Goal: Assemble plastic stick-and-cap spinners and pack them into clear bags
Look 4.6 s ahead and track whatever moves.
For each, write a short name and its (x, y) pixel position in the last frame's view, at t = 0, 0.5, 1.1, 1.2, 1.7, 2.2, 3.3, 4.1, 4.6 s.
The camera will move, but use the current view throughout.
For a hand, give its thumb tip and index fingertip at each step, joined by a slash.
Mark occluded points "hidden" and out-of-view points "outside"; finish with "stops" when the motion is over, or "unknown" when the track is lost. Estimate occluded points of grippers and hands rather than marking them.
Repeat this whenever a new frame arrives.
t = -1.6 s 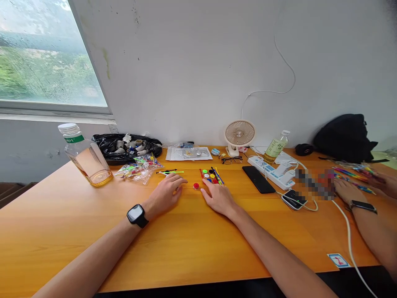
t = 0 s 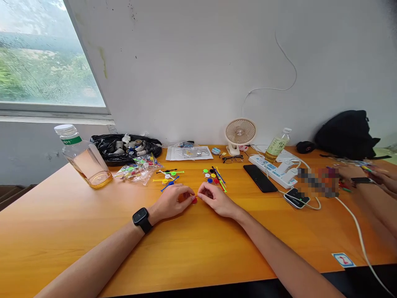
blue plastic stick: (218, 174) (218, 174) (218, 174) (218, 174) (218, 174) (218, 174) (221, 174) (220, 168) (227, 160)
left hand: (194, 198)/(195, 200) (196, 200)/(196, 204) (198, 198)/(199, 197) (199, 198)/(200, 194) (186, 179)/(188, 175) (181, 176)/(180, 169) (184, 179)/(184, 175) (185, 181)/(186, 177) (197, 199)/(198, 191)
right hand: (197, 195)/(199, 197) (200, 200)/(201, 202) (201, 200)/(201, 203) (200, 201)/(200, 203) (212, 174)/(206, 185) (231, 164)/(220, 172) (224, 178)/(226, 180) (226, 175)/(225, 177) (223, 172)/(219, 166)

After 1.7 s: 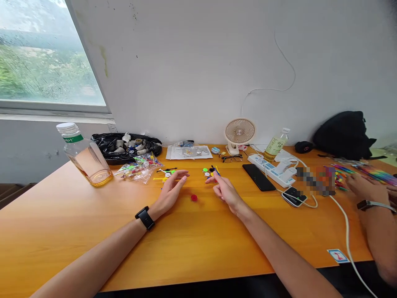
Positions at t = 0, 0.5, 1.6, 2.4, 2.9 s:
blue plastic stick: (217, 173) (217, 173) (221, 173) (220, 167) (227, 159)
left hand: (187, 177)/(189, 174) (182, 174)/(180, 168) (184, 177)/(185, 174) (186, 179)/(186, 176) (197, 197)/(198, 189)
right hand: (212, 173)/(206, 183) (230, 163)/(220, 171) (224, 177)/(225, 179) (225, 174)/(225, 176) (222, 171)/(219, 165)

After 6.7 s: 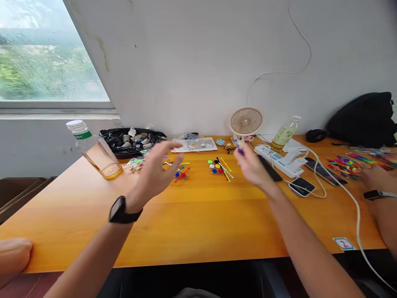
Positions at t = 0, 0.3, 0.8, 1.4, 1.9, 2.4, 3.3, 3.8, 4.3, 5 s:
blue stick-and-cap spinner: (177, 175) (176, 172) (173, 171) (171, 170) (170, 169) (175, 177) (186, 192) stops
red spinner cap: (183, 175) (181, 169) (178, 169) (176, 168) (180, 172) (184, 175) (200, 193) stops
blue plastic stick: (239, 149) (221, 163) (222, 166) (216, 173) (231, 164) (232, 164) stops
green stick-and-cap spinner: (179, 165) (179, 165) (179, 165) (179, 165) (179, 164) (190, 167) (205, 186) stops
white stick-and-cap spinner: hidden hidden hidden hidden hidden (188, 171) (189, 185) stops
clear plastic bag: hidden hidden hidden hidden hidden hidden (194, 144) (198, 166) stops
right hand: (240, 149)/(240, 155) (223, 165)/(223, 170) (224, 169)/(223, 173) (220, 172)/(220, 176) (240, 163)/(237, 163) (208, 160)/(206, 160) (195, 157)/(191, 152) (204, 165)/(210, 156) (212, 159)/(212, 165) (210, 164)/(212, 165)

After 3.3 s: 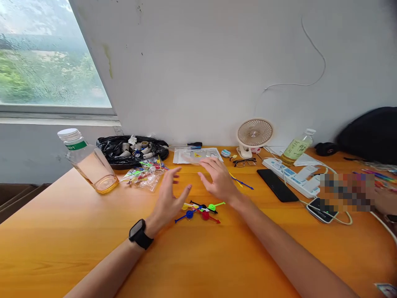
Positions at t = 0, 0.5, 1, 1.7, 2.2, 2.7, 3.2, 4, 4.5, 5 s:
clear plastic bag: (200, 157) (204, 184) (202, 181) (203, 184) (205, 187) (205, 186) (205, 184) (200, 183) (201, 184) (204, 195)
left hand: (191, 186)/(184, 170) (198, 195)/(195, 189) (191, 184)/(187, 174) (187, 183)/(181, 176) (190, 192)/(191, 176) (189, 188)/(190, 176) (185, 181)/(183, 175) (182, 177)/(179, 176) (183, 178)/(180, 176) (184, 183)/(185, 179)
right hand: (201, 173)/(196, 166) (213, 184)/(218, 173) (222, 178)/(221, 183) (220, 183)/(221, 183) (218, 186)/(220, 183) (220, 182)/(221, 183) (219, 186)/(219, 176) (214, 192)/(220, 172) (220, 184)/(223, 172) (213, 193)/(214, 193)

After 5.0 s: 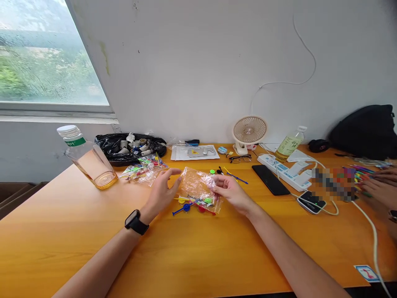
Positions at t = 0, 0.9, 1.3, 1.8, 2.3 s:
red plastic stick: (204, 209) (204, 209) (204, 209) (205, 206) (209, 216)
clear plastic bag: (200, 189) (189, 179) (200, 196) (185, 178) (187, 177)
left hand: (181, 177)/(182, 174) (189, 191)/(192, 186) (202, 214)/(200, 174) (182, 187)/(180, 163) (183, 188)/(181, 162)
right hand: (208, 186)/(210, 186) (200, 190)/(202, 184) (206, 187)/(206, 185) (195, 207)/(198, 207) (200, 201)/(205, 205)

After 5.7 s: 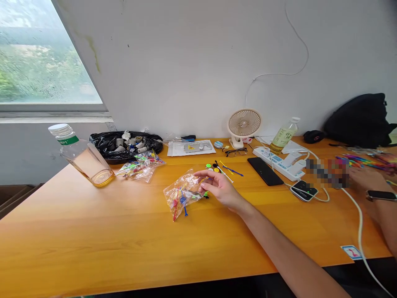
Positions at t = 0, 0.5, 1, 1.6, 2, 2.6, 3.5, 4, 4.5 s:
red spinner cap: (175, 204) (175, 205) (184, 197) (191, 176) (189, 166) (190, 166) (187, 155) (174, 151) (168, 151)
red plastic stick: (176, 205) (175, 207) (185, 199) (191, 175) (189, 166) (188, 165) (189, 158) (175, 153) (170, 154)
clear plastic bag: (184, 193) (183, 193) (187, 182) (189, 166) (186, 159) (188, 157) (192, 143) (178, 137) (178, 140)
right hand: (200, 185)/(194, 177) (200, 186)/(194, 177) (196, 170)/(185, 169) (197, 148)/(192, 151) (190, 162)/(188, 146) (191, 168)/(190, 165) (190, 151)/(195, 150) (191, 161)/(190, 162) (191, 208)/(186, 208)

